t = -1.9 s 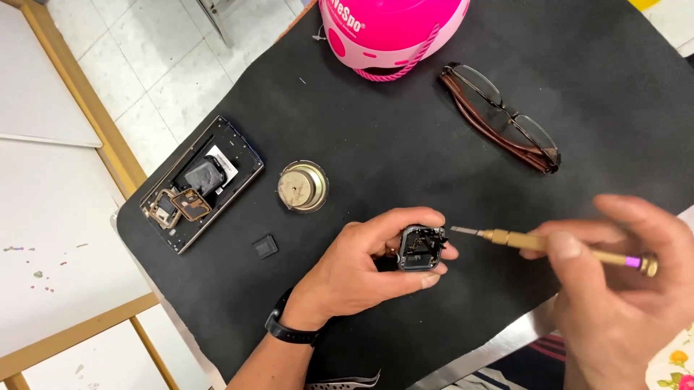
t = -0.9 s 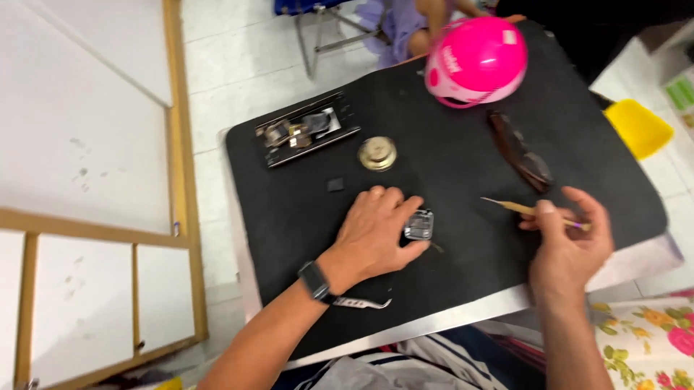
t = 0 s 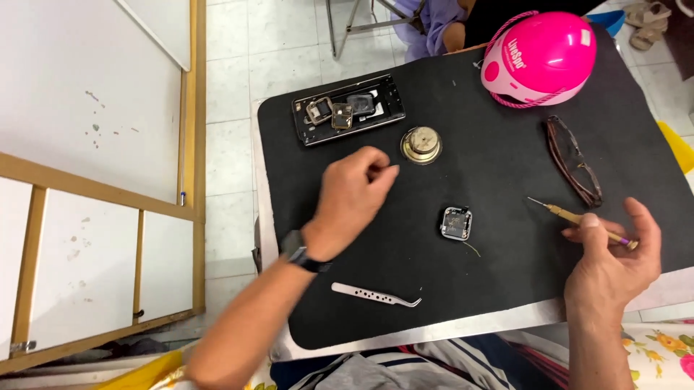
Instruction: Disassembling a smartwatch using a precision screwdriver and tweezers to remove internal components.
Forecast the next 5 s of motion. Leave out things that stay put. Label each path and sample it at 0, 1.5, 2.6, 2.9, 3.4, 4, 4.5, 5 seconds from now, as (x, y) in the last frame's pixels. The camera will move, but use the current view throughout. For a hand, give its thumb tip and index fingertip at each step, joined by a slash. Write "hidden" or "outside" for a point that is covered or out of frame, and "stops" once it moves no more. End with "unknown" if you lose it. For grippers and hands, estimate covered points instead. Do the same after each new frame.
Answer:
gold precision screwdriver: (581, 221) (611, 240) (513, 286) (525, 291) (522, 310) (619, 281) (612, 284) (519, 257)
small thin metal bracket: hidden (394, 187) (463, 254) (477, 250) (490, 235) (478, 225) (470, 218) hidden
left hand: (392, 172)/(383, 171) (385, 206)/(393, 206) (460, 235)/(463, 251) (469, 255)/(476, 228) (471, 241)/(478, 232) (459, 220)/(463, 216) (458, 221)/(469, 204) (454, 247)/(464, 205)
right hand: (593, 223)/(630, 201) (632, 240)/(659, 220) (485, 249)/(474, 251) (501, 249)/(489, 251) (509, 255)/(493, 250) (626, 272)/(663, 238) (624, 285)/(658, 261) (523, 261)/(541, 241)

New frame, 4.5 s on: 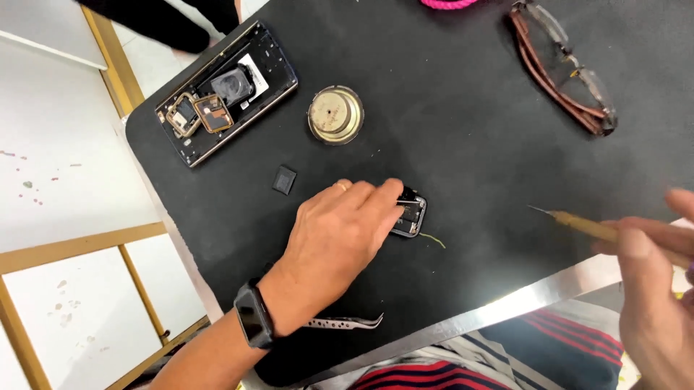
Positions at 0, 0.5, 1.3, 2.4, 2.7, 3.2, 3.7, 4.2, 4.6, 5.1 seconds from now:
gold precision screwdriver: (613, 235) (483, 233) (484, 227) (479, 227) (476, 229) (474, 231) (471, 233) (495, 225) (489, 217) (490, 217)
curved metal tweezers: (338, 323) (338, 323) (338, 323) (338, 323) (338, 323) (338, 323) (345, 326) (374, 255) (383, 232) (386, 226)
left hand: (394, 207)/(399, 186) (398, 240)/(398, 184) (403, 237)/(396, 198) (405, 234)/(396, 189) (405, 235)/(397, 191) (404, 238)/(397, 187) (332, 341)/(338, 312) (367, 269)/(374, 249) (376, 239)/(382, 218) (375, 231)/(380, 214)
right hand: (630, 235)/(678, 193) (490, 235)/(509, 206) (492, 228)/(508, 197) (481, 227)/(501, 201) (476, 230)/(499, 206) (473, 233)/(496, 212) (472, 233)/(493, 211) (517, 218)/(530, 201) (500, 214)/(519, 191) (500, 213)/(521, 190)

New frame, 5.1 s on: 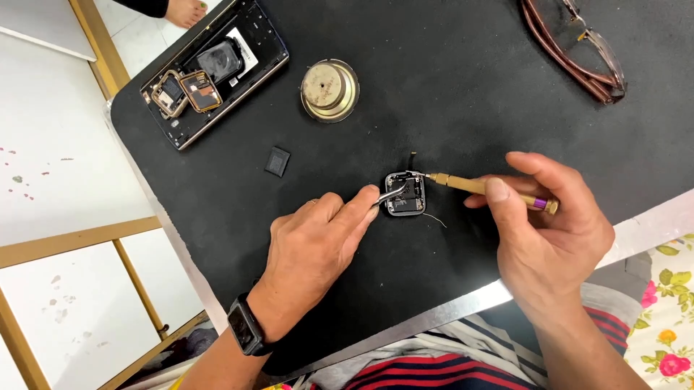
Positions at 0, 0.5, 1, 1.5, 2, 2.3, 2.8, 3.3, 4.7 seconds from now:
gold precision screwdriver: (484, 188) (497, 198) (500, 203) (492, 206) (496, 208) (521, 187) (533, 184) (598, 188) (521, 196)
curved metal tweezers: (376, 202) (375, 200) (357, 201) (366, 203) (373, 198) (377, 198) (380, 211) (347, 274) hidden
left hand: (365, 208)/(370, 188) (363, 206)/(369, 186) (348, 210)/(351, 189) (357, 208)/(361, 189) (362, 207)/(364, 186) (367, 209)/(369, 185) (370, 222)/(372, 200) (341, 271)/(333, 241) (416, 207)/(441, 137)
right hand: (494, 184)/(515, 158) (522, 186)/(538, 167) (524, 191)/(541, 168) (516, 194)/(534, 178) (522, 195)/(543, 181) (557, 182)/(579, 153) (571, 183)/(595, 150) (581, 174)/(637, 117) (497, 199)/(572, 153)

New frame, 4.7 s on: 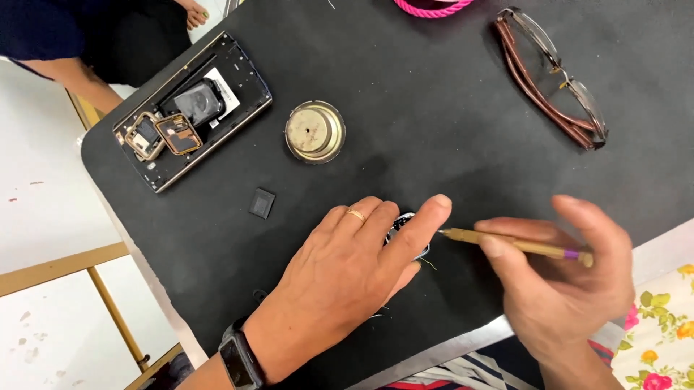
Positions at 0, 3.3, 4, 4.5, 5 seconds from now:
opened smartwatch body: (407, 233) (418, 256) (387, 257) (372, 234) (377, 215)
gold precision screwdriver: (515, 244) hidden (545, 121) (405, 54) (411, 65)
left hand: (411, 256)/(436, 192) (400, 267)/(424, 200) (375, 271)/(386, 221) (366, 246)/(381, 194) (377, 229)/(390, 178)
right hand: (490, 244)/(564, 205) (636, 192)/outside (555, 126)/(653, 23) (406, 47)/outside (411, 61)/outside

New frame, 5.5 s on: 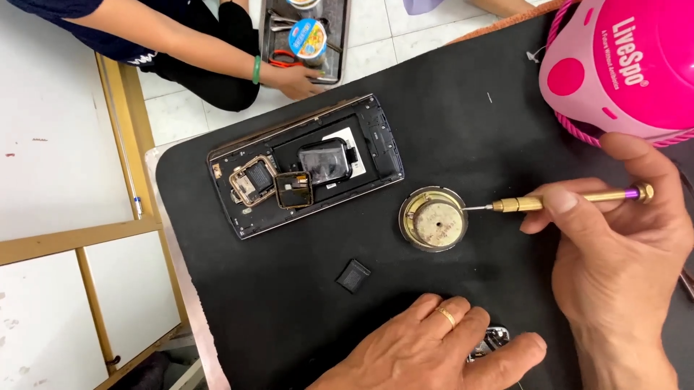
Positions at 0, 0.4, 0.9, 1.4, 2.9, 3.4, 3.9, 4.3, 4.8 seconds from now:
gold precision screwdriver: (556, 200) (552, 206) (558, 209) (588, 214) (566, 222) (567, 223) (566, 225) (545, 229) (549, 227)
round brass speaker magnet: (434, 219) (434, 219) (434, 219) (434, 219) (453, 254) (462, 259) (456, 261) (469, 267) (469, 267)
left hand: (500, 358)/(531, 328) (501, 354)/(519, 328) outside/(512, 330) (433, 280)/(432, 224) (451, 274)/(458, 232) (461, 274)/(456, 230) (449, 281)/(458, 231) (457, 268)/(468, 255) (449, 266)/(466, 258)
right hand: (559, 200)/(611, 144) (553, 203)/(599, 148) (564, 201)/(605, 151) (614, 200)/(645, 150) (579, 207)/(608, 159) (574, 210)/(606, 162) (580, 209)/(611, 157) (561, 212)/(585, 162) (565, 212)/(594, 159)

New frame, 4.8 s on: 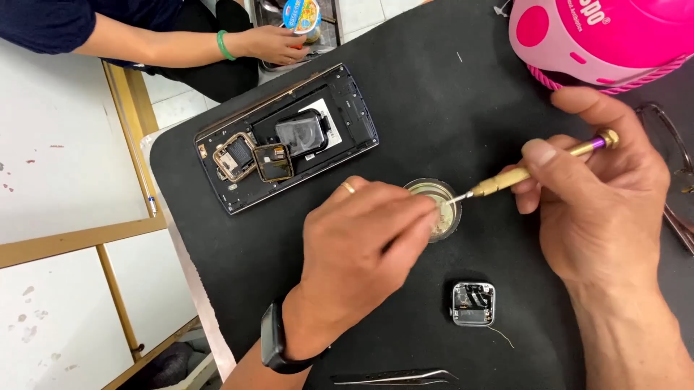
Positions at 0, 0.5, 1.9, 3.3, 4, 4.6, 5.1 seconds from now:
gold precision screwdriver: (527, 171) (614, 185) (572, 247) (581, 265) (582, 275) (567, 265) (568, 249)
left hand: (423, 215)/(435, 203) (397, 210)/(413, 203) (407, 207)/(412, 247) (424, 213)/(440, 239) (423, 216)/(438, 240) (423, 213)/(447, 231) (417, 211)/(446, 224)
right hand: (539, 154)/(565, 97) (663, 192)/(673, 133) (596, 245)/outside (590, 267)/outside (578, 268)/outside (564, 262)/(675, 242) (572, 242)/(666, 207)

